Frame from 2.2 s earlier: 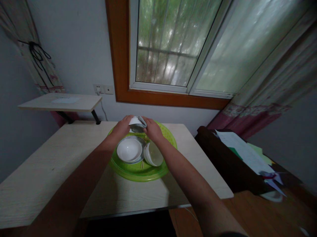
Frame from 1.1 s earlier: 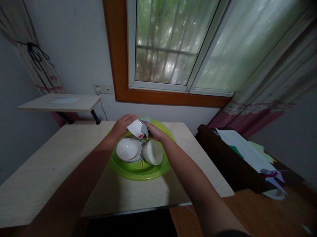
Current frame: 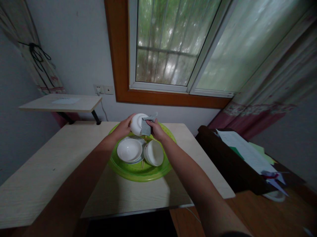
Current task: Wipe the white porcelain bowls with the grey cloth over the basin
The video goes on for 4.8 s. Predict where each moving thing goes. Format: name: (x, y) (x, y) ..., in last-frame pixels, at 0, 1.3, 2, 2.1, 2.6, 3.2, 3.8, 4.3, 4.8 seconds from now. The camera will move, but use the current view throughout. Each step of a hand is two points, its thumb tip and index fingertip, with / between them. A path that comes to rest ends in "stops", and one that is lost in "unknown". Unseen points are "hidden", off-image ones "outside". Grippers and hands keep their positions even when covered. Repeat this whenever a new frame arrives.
grey cloth: (147, 126) (145, 124) (145, 123) (145, 124) (147, 125) (139, 119) (144, 124) (136, 120) (145, 133)
right hand: (147, 122)/(149, 118) (143, 122)/(153, 113) (149, 117)/(147, 118) (144, 121)/(148, 118) (149, 121)/(145, 115) (142, 125)/(136, 117) (144, 123)/(143, 114) (136, 129)/(130, 122) (146, 120)/(144, 117)

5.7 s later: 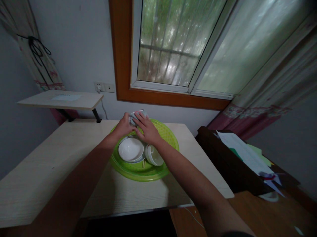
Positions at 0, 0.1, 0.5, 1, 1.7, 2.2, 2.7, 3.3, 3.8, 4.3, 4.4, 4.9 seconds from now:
grey cloth: (137, 117) (137, 119) (146, 128) (148, 122) (138, 119) (146, 130) (138, 118) (143, 127) (136, 123) (143, 127) (142, 129) (147, 134)
right hand: (135, 130)/(132, 119) (136, 128)/(134, 116) (142, 123)/(145, 113) (141, 126)/(146, 113) (138, 132)/(130, 121) (146, 120)/(146, 115) (138, 128)/(133, 121) (147, 120)/(145, 115) (138, 125)/(134, 122) (143, 121)/(144, 114) (145, 120)/(145, 115) (150, 119)/(149, 119)

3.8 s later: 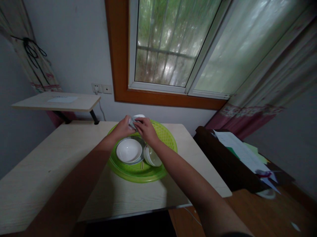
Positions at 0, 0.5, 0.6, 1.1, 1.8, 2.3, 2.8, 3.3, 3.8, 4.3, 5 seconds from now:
grey cloth: (134, 124) (141, 128) (140, 130) (146, 134) (141, 123) (146, 133) (136, 118) (145, 132) (138, 123) (140, 126) (146, 124)
right hand: (136, 126)/(132, 123) (141, 122)/(142, 115) (143, 121)/(143, 116) (148, 120)/(146, 120) (139, 123)/(136, 122) (148, 119)/(148, 119) (134, 128)/(131, 124) (149, 120)/(147, 120) (140, 125)/(135, 120) (141, 123)/(139, 115) (140, 126)/(146, 114)

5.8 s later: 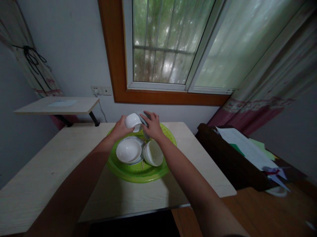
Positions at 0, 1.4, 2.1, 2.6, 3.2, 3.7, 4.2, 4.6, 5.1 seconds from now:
grey cloth: (145, 124) (142, 122) (145, 126) (136, 119) (139, 121) (138, 119) (135, 117) (146, 133) (145, 135)
right hand: (143, 125)/(140, 115) (143, 123)/(139, 116) (145, 121)/(142, 115) (141, 126)/(134, 117) (144, 125)/(138, 115) (142, 126)/(136, 115) (140, 127)/(132, 116) (143, 121)/(142, 116) (139, 127)/(144, 115)

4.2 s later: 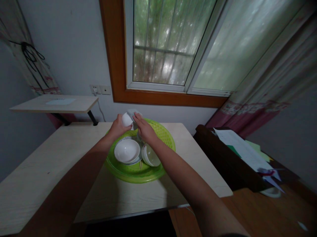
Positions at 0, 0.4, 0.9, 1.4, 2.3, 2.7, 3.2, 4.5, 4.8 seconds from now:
white porcelain bowl with pink flowers: (128, 120) (134, 121) (136, 120) (135, 122) (132, 123) (134, 122) (132, 123) (130, 120) (127, 117)
grey cloth: (134, 117) (144, 133) (144, 135) (142, 121) (137, 115) (143, 121) (130, 117) (131, 116) (135, 116)
left hand: (131, 126)/(125, 118) (132, 127)/(127, 120) (132, 128)/(128, 119) (133, 130)/(129, 122) (131, 130)/(129, 122) (131, 130)/(128, 122) (133, 130)/(132, 117) (131, 127)/(126, 119) (130, 125)/(123, 118)
right hand: (138, 127)/(131, 116) (142, 121)/(141, 116) (137, 127)/(143, 115) (138, 128)/(140, 113) (143, 127)/(136, 115) (146, 126)/(141, 116) (137, 129)/(128, 120) (139, 129)/(130, 117) (142, 126)/(136, 115)

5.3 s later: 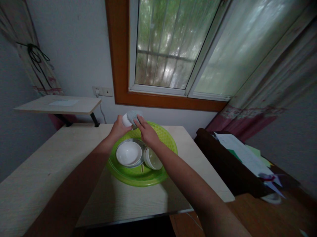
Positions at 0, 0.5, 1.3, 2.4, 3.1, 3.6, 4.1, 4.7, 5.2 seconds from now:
white porcelain bowl with pink flowers: (129, 120) (130, 121) (134, 125) (134, 127) (138, 125) (133, 124) (132, 120) (136, 121) (135, 125)
grey cloth: (134, 118) (135, 117) (139, 119) (138, 126) (148, 134) (138, 119) (142, 129) (144, 136) (144, 126)
left hand: (132, 127)/(125, 120) (133, 128)/(126, 120) (134, 133)/(131, 124) (133, 134)/(132, 127) (134, 133)/(132, 126) (134, 131)/(130, 124) (133, 128)/(126, 120) (134, 128)/(128, 120) (135, 131)/(131, 123)
right hand: (142, 131)/(134, 120) (140, 132)/(133, 119) (144, 128)/(138, 118) (140, 129)/(135, 121) (148, 124)/(144, 120) (140, 130)/(133, 122) (141, 126)/(141, 116) (141, 127)/(147, 118) (140, 130)/(141, 117)

